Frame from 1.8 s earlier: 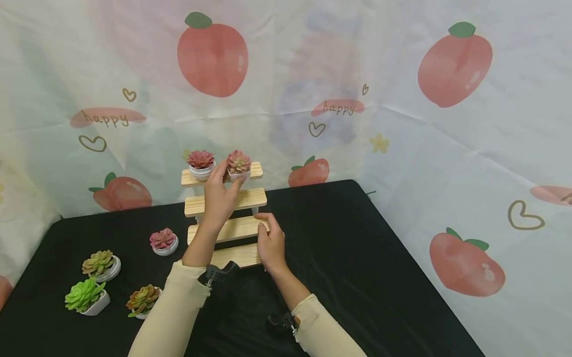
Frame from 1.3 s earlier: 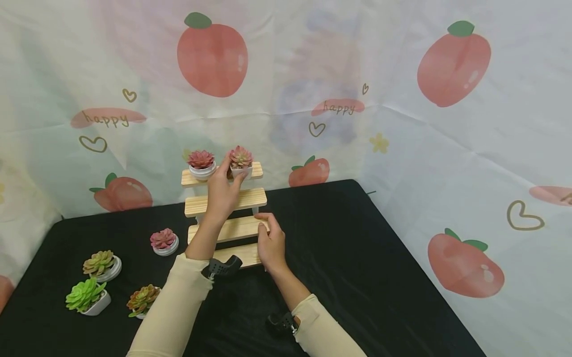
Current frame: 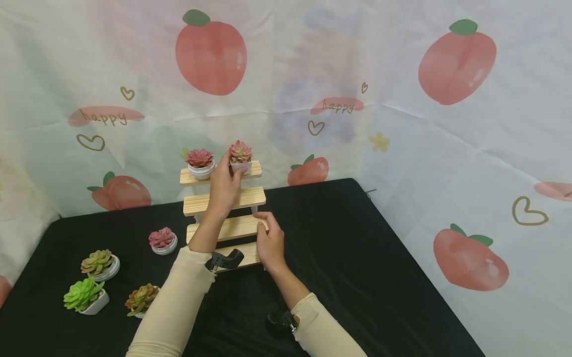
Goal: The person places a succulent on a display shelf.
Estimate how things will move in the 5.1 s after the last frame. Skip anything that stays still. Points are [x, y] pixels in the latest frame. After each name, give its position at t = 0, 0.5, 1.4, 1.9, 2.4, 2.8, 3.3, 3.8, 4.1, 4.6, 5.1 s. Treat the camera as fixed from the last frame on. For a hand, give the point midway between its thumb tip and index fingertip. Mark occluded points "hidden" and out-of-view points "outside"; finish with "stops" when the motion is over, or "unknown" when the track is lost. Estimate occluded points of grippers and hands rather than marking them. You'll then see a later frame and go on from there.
left hand: [249, 157] [249, 157] [246, 161] [246, 180] [230, 213] [215, 236] [201, 250] [196, 259] [192, 265] [184, 277] [180, 283]

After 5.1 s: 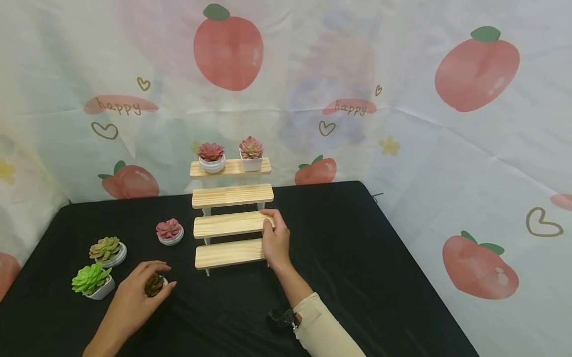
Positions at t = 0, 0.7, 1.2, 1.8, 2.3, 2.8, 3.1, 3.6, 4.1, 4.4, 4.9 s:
red-tipped olive succulent in round white pot: [155, 286] [155, 286] [155, 286] [155, 286] [165, 277] [175, 256] [174, 246] [182, 232] [194, 218] [198, 212] [204, 202]
left hand: [185, 275] [165, 287] [164, 288] [165, 289] [174, 278] [181, 258] [181, 249] [191, 233] [203, 219] [207, 214] [212, 205]

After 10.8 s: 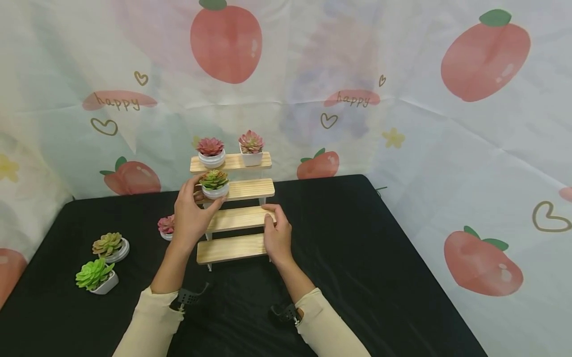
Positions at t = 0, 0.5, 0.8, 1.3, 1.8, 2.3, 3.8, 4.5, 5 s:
left hand: [226, 186] [222, 190] [215, 194] [204, 201] [180, 209] [161, 216] [130, 245] [122, 261] [116, 267]

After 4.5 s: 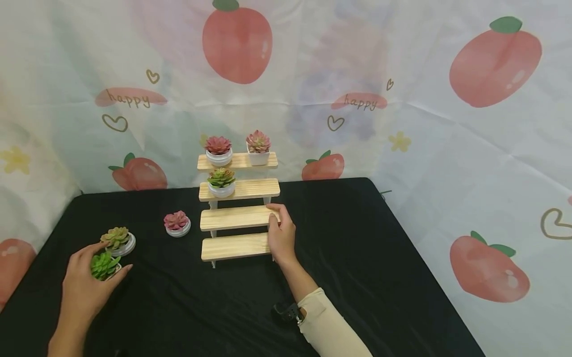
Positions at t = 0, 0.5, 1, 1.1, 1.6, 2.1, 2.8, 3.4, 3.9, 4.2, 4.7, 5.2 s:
bright green succulent in square white pot: [105, 268] [105, 268] [102, 269] [102, 269] [106, 267] [116, 263] [140, 252] [180, 238] [191, 233] [202, 226] [218, 219] [231, 214]
left hand: [128, 256] [122, 261] [117, 263] [117, 264] [121, 262] [130, 256] [153, 249] [190, 235] [203, 230] [214, 224] [230, 218] [242, 212]

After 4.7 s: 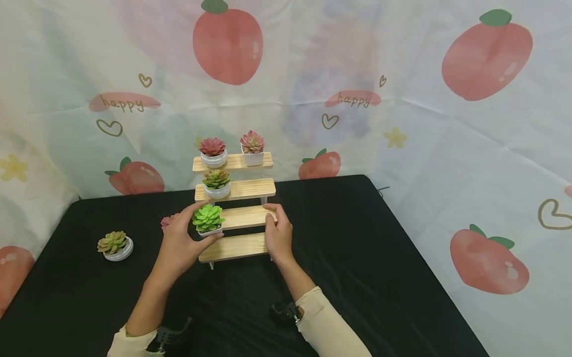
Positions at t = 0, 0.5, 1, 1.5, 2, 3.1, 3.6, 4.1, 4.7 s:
bright green succulent in square white pot: [209, 220] [222, 214] [232, 211] [244, 202] [250, 194] [254, 184] [255, 181] stops
left hand: [225, 219] [237, 213] [246, 209] [259, 200] [264, 193] [267, 182] [267, 179] stops

